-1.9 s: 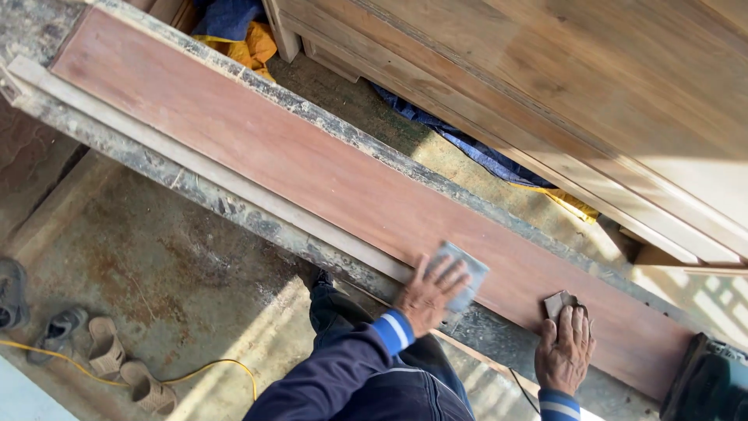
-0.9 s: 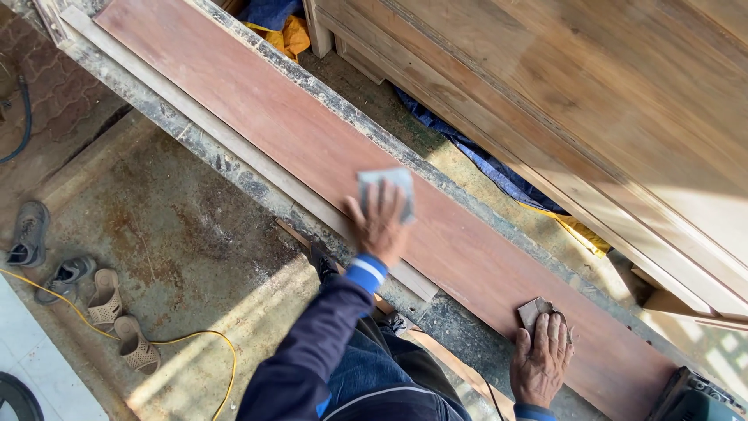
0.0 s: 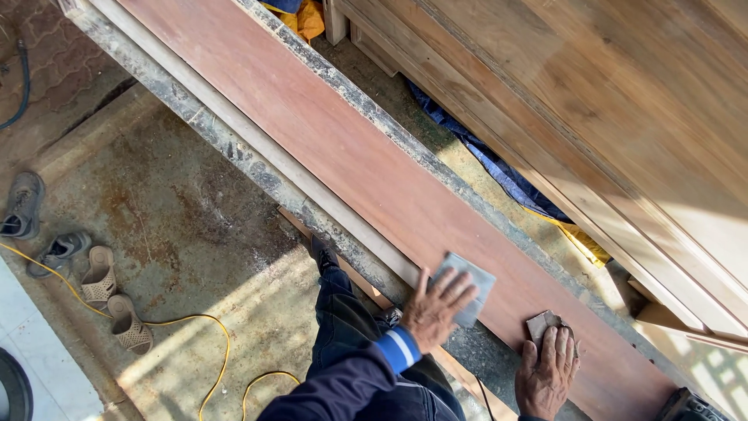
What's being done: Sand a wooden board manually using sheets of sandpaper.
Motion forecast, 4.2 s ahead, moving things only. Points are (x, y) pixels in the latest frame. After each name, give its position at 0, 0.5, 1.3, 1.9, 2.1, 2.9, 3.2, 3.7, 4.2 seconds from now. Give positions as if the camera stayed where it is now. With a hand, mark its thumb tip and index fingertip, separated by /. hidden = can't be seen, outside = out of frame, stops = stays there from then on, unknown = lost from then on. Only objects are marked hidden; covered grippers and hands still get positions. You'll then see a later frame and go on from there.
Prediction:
light blue-gray sandpaper sheet: (462, 288) (323, 167) (322, 164) (324, 162) (323, 161) (451, 297) (355, 205) (449, 279) (496, 327)
worn brown sandpaper piece: (547, 330) (508, 311) (395, 221) (390, 213) (411, 235) (536, 307) (553, 317) (555, 318) (559, 321)
left hand: (454, 316)/(469, 279) (345, 189)/(336, 157) (345, 186)/(335, 153) (347, 184)/(336, 151) (347, 184)/(336, 151) (445, 319)/(457, 281) (382, 233)/(382, 202) (451, 309)/(461, 276) (488, 349)/(501, 313)
right hand: (528, 344)/(553, 328) (491, 328)/(516, 306) (384, 246)/(394, 217) (375, 238)/(386, 207) (395, 258)/(405, 227) (515, 316)/(535, 300) (535, 328)/(557, 315) stops

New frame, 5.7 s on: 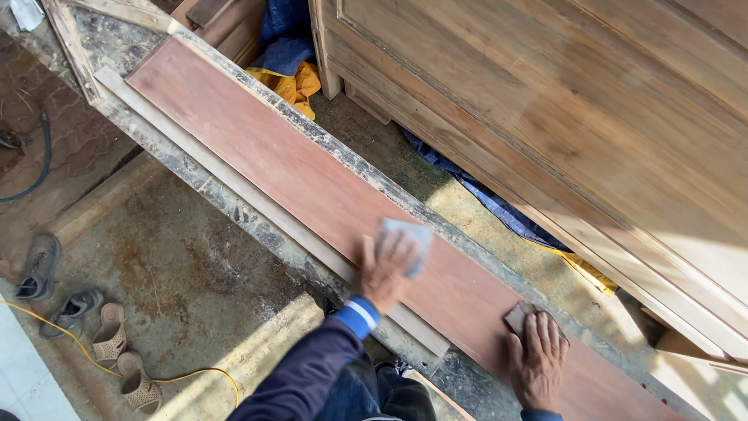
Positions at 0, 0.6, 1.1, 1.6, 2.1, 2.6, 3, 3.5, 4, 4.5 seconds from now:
light blue-gray sandpaper sheet: (403, 247) (314, 184) (414, 239) (358, 225) (461, 334) (325, 199) (263, 135) (209, 70) (211, 71) (212, 81)
worn brown sandpaper piece: (529, 322) (363, 175) (536, 339) (560, 372) (559, 370) (472, 341) (355, 235) (333, 191) (423, 239) (274, 109)
left hand: (398, 269)/(414, 244) (334, 210)/(327, 177) (424, 265)/(425, 231) (380, 250)/(369, 216) (456, 366)/(469, 326) (343, 219)/(338, 191) (280, 156)/(276, 128) (227, 93)/(223, 67) (226, 99)/(226, 70) (193, 104)/(225, 87)
right hand: (510, 337)/(531, 316) (351, 193)/(363, 171) (517, 351)/(539, 336) (541, 384)/(565, 370) (540, 385)/(565, 370) (450, 363)/(471, 337) (334, 256)/(354, 229) (317, 207)/(334, 184) (399, 237)/(432, 239) (262, 120)/(288, 107)

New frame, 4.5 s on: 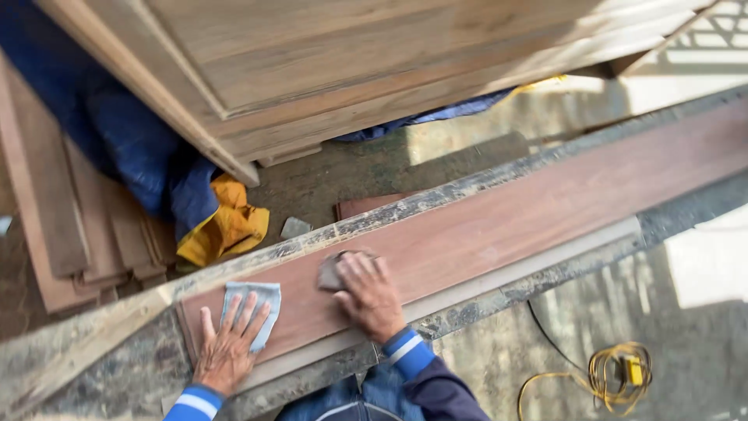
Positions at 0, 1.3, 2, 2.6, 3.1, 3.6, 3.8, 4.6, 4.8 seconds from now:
light blue-gray sandpaper sheet: (250, 313) (354, 290) hidden hidden (358, 303) (374, 296) (344, 303) (271, 316) (272, 314)
worn brown sandpaper piece: (344, 271) (449, 305) (534, 233) (568, 183) (465, 263) (486, 224) (411, 256) (465, 211) (426, 228)
left hand: (260, 346)/(268, 304) (350, 323)/(368, 295) unknown
right hand: (345, 289)/(351, 257) (439, 323)/(452, 293) (528, 246)/(540, 223) (552, 201)/(570, 179) (465, 286)/(470, 248) (474, 244)/(492, 217) (419, 270)/(424, 243) (444, 228)/(462, 207) (407, 247)/(433, 222)

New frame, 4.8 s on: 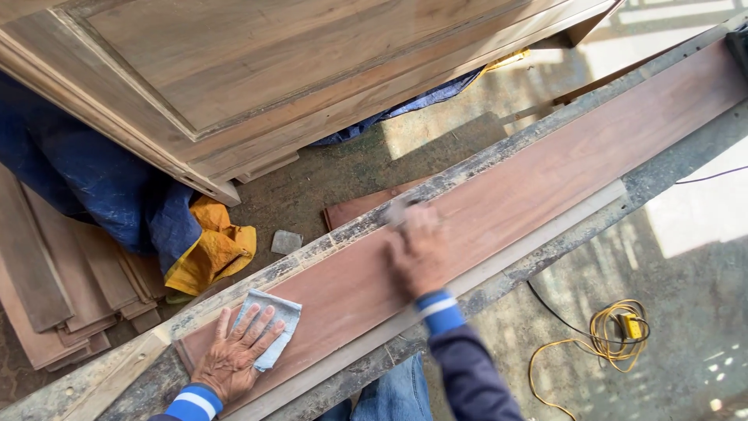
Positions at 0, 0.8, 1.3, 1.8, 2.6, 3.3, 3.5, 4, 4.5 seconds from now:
light blue-gray sandpaper sheet: (265, 327) (264, 327) (510, 222) (440, 230) (419, 238) (395, 259) (423, 251) (595, 169) (521, 205)
worn brown sandpaper piece: (404, 216) (394, 286) (577, 177) (574, 180) (497, 204) (450, 227) (532, 186) (692, 139) (692, 120)
left hand: (266, 355)/(282, 323) (276, 352)/(290, 324) (494, 254)/(522, 227) (441, 255)/(457, 222) (417, 271)/(436, 236) (400, 286)/(413, 248) (430, 276)/(447, 240) (596, 197)/(609, 165) (531, 230)/(536, 195)
right hand: (389, 238)/(410, 210) (394, 301)/(406, 269) (571, 188)/(578, 173) (564, 195)/(575, 177) (489, 222)/(502, 198) (448, 242)/(453, 216) (532, 200)/(535, 178) (678, 151)/(687, 137) (684, 135)/(688, 120)

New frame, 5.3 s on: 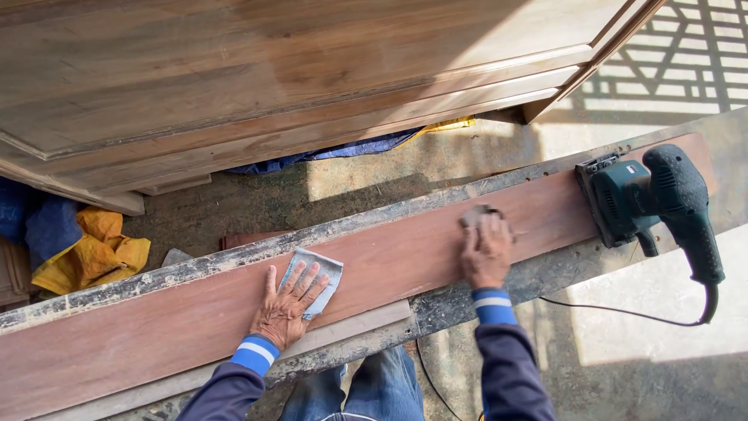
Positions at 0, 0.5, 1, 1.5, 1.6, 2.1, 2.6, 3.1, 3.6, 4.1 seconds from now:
light blue-gray sandpaper sheet: (310, 282) (441, 226) (337, 266) (297, 283) (281, 287) (428, 210) (362, 244) (272, 287) (280, 281) (455, 217)
worn brown sandpaper piece: (482, 220) (546, 204) (562, 201) (350, 249) (360, 247) (550, 196) (471, 211) (448, 217) (530, 199) (540, 203)
left hand: (319, 314)/(325, 278) (444, 258)/(456, 223) (357, 279)/(361, 250) (323, 293)/(302, 267) (308, 291)/(284, 271) (447, 236)/(435, 200) (379, 261)/(374, 235) (300, 292)/(281, 270) (309, 286)/(289, 264) (468, 245)/(466, 207)
right hand: (461, 232)/(474, 217) (536, 218)/(543, 202) (553, 216)/(563, 200) (361, 267)/(355, 241) (368, 266)/(361, 240) (541, 212)/(549, 200) (468, 229)/(474, 206) (448, 232)/(451, 209) (523, 213)/(531, 195) (533, 219)/(542, 203)

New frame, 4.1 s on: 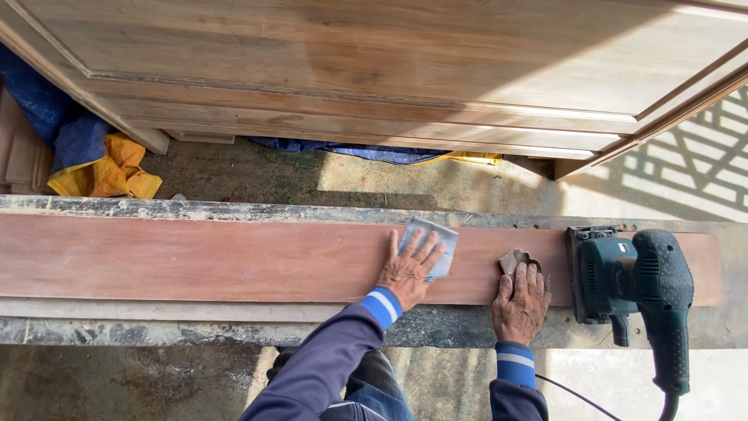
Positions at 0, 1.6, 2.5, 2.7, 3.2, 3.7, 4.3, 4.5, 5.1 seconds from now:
light blue-gray sandpaper sheet: (427, 248) (227, 228) (409, 249) (364, 238) (400, 256) (432, 250) (437, 248) (500, 250) (520, 245)
worn brown sandpaper piece: (518, 264) (544, 275) (531, 273) (527, 270) (528, 270) (528, 272) (531, 274) (539, 277) (541, 280)
left hand: (430, 279)/(440, 241) (259, 236)/(240, 212) (410, 274)/(408, 236) (376, 263)/(373, 233) (408, 287)/(406, 249) (434, 279)/(442, 240) (448, 280)/(452, 242) (488, 279)/(511, 247) (507, 275)/(531, 249)
right hand: (505, 278)/(520, 266) (529, 289)/(547, 280) (512, 284)/(532, 274) (510, 283)/(530, 272) (510, 283)/(530, 273) (511, 284)/(531, 270) (515, 285)/(533, 273) (519, 287)/(537, 275) (522, 289)/(545, 279)

